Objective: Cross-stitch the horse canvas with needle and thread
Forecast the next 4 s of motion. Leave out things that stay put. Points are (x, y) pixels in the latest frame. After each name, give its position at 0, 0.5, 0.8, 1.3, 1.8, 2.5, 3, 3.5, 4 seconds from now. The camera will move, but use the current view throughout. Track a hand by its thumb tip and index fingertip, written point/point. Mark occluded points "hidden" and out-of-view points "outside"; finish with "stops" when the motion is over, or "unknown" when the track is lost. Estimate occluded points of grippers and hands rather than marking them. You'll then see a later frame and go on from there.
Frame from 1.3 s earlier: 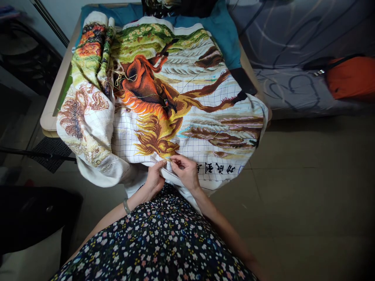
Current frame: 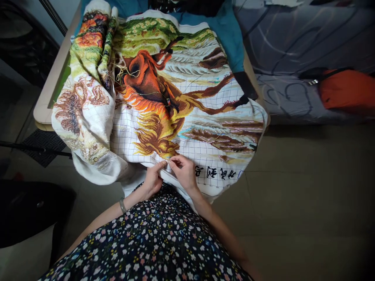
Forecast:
horse cross-stitch canvas: (164, 104) (161, 107) (162, 111) (164, 112) (162, 111) (161, 111) (161, 110) (165, 108) (167, 108)
needle with thread: (168, 160) (166, 162) (170, 164) (171, 163) (171, 161) (171, 162) (176, 163) (190, 159) (186, 159)
left hand: (167, 161)/(163, 153) (166, 165)/(159, 155) (159, 167)/(155, 164) (150, 174)/(142, 168) (164, 168)/(164, 164) (161, 168)/(158, 161) (171, 159)/(174, 161) unknown
right hand: (169, 160)/(169, 161) (167, 160)/(166, 162) (171, 161)/(171, 163) (172, 161)/(172, 165) (172, 160)/(172, 161) (172, 159)/(173, 160) (179, 160)/(182, 162) (191, 156)/(193, 157) (185, 159)/(185, 159)

